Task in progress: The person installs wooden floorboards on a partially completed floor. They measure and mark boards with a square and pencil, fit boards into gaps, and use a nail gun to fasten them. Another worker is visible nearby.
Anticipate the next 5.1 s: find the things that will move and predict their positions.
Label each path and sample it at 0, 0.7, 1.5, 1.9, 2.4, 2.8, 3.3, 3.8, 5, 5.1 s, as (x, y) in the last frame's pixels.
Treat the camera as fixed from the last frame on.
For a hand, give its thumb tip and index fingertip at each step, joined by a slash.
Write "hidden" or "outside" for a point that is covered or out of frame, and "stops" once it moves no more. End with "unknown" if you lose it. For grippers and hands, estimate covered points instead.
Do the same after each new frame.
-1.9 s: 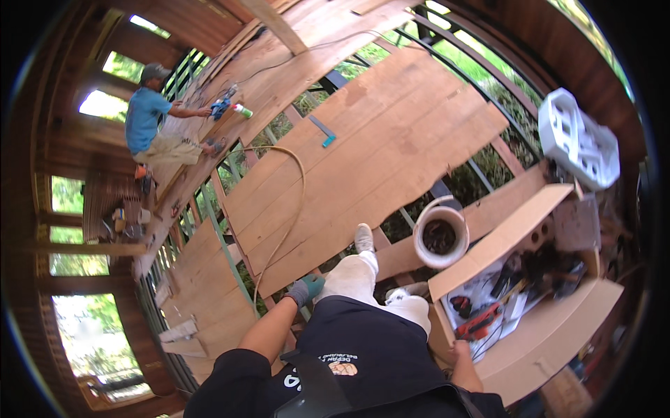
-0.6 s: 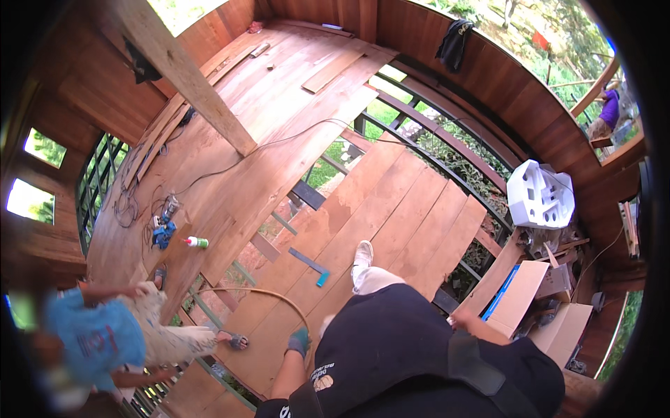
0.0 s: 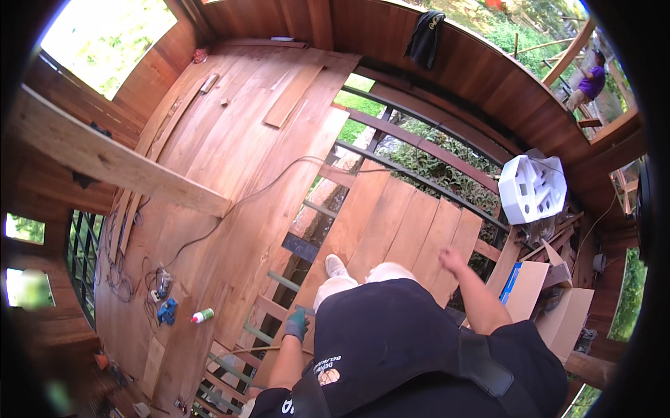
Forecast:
light wooden floorboard: (293, 95) (293, 95) (293, 95) (293, 95) (293, 95) (293, 95) (293, 95) (284, 100) (316, 98) (315, 99)
short dark ribbed wood block: hidden hidden hidden hidden hidden (376, 79) (308, 114) (271, 147) stops
left hand: (303, 308)/(305, 313) (333, 207)/(333, 215) (336, 156)/(339, 159) (341, 142)/(327, 138) (332, 149)/(314, 140) (333, 146)/(316, 139) (323, 142)/(302, 150) (326, 141)/(305, 152) (320, 118)/(316, 125) (325, 119)/(320, 126)
right hand: (438, 254)/(438, 254) (469, 179)/(468, 182) (412, 106)/(420, 110) (393, 94)/(391, 85) (392, 90)/(387, 77) (390, 87)/(385, 74) (320, 112)/(307, 107) (273, 127)/(265, 124) (335, 96)/(334, 98) (332, 95)/(330, 101)

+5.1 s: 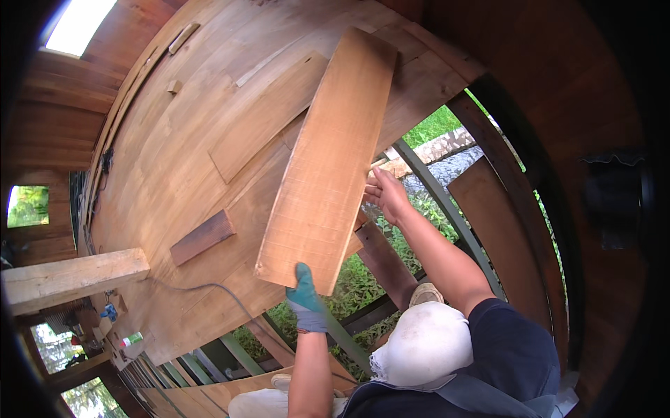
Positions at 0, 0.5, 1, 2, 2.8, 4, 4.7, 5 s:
light wooden floorboard: (330, 159) (407, 175) (440, 190) (440, 180) (434, 187) (372, 102) (442, 194) (439, 196)
left hand: (301, 264)/(294, 259) (348, 290)/(339, 282) (369, 262)/(360, 256) (367, 256)/(364, 259) (354, 253)/(355, 251) (360, 259)/(359, 250) (362, 288)/(362, 280) (336, 266)/(336, 255)
right hand: (375, 169)/(368, 173) (431, 198)/(418, 196) (459, 204)/(448, 207) (480, 169)/(478, 167) (480, 175)/(476, 170) (438, 127)/(438, 127) (472, 197)/(456, 193) (474, 197)/(462, 195)

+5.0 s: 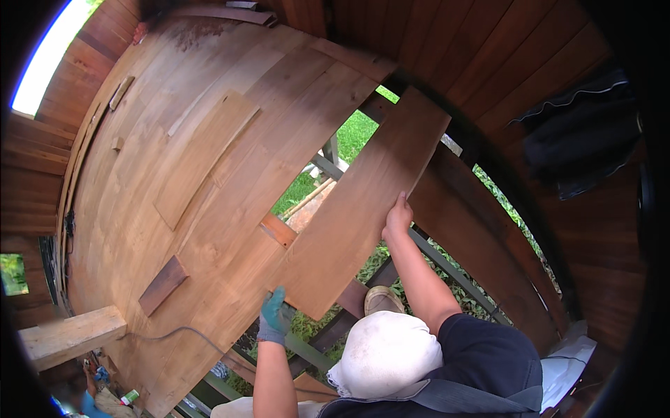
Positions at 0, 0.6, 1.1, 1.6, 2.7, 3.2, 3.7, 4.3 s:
light wooden floorboard: (363, 201) (359, 188) (357, 187) (381, 168) (362, 181) (356, 177) (352, 174) (345, 175)
left hand: (281, 290)/(281, 280) (297, 256)/(289, 261) (294, 262)/(294, 257) (289, 264)/(293, 252) (297, 268)/(293, 263) (299, 255)/(292, 251) (292, 269)/(292, 266) (287, 278)/(293, 276)
right hand: (405, 192)/(393, 193) (406, 163)/(401, 167) (407, 160)/(403, 166) (420, 149)/(414, 151) (402, 166)/(396, 166) (405, 154)/(401, 154) (391, 152)/(387, 152) (378, 160)/(380, 156)

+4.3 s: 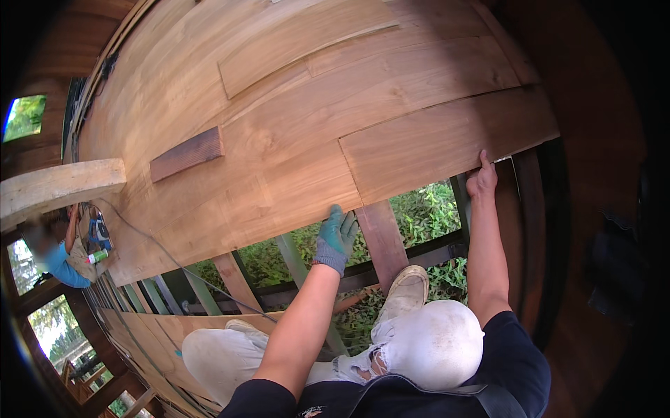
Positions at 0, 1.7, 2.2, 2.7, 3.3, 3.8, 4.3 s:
light wooden floorboard: (450, 141) (452, 151) (458, 145) (457, 144) (475, 137) (483, 135) (478, 131)
right hand: (484, 149)/(484, 146) (490, 159)/(486, 157) (523, 155)/(505, 153) (526, 154)/(510, 140) (556, 169)/(547, 168) (554, 136)/(538, 135) (555, 142)/(535, 147)

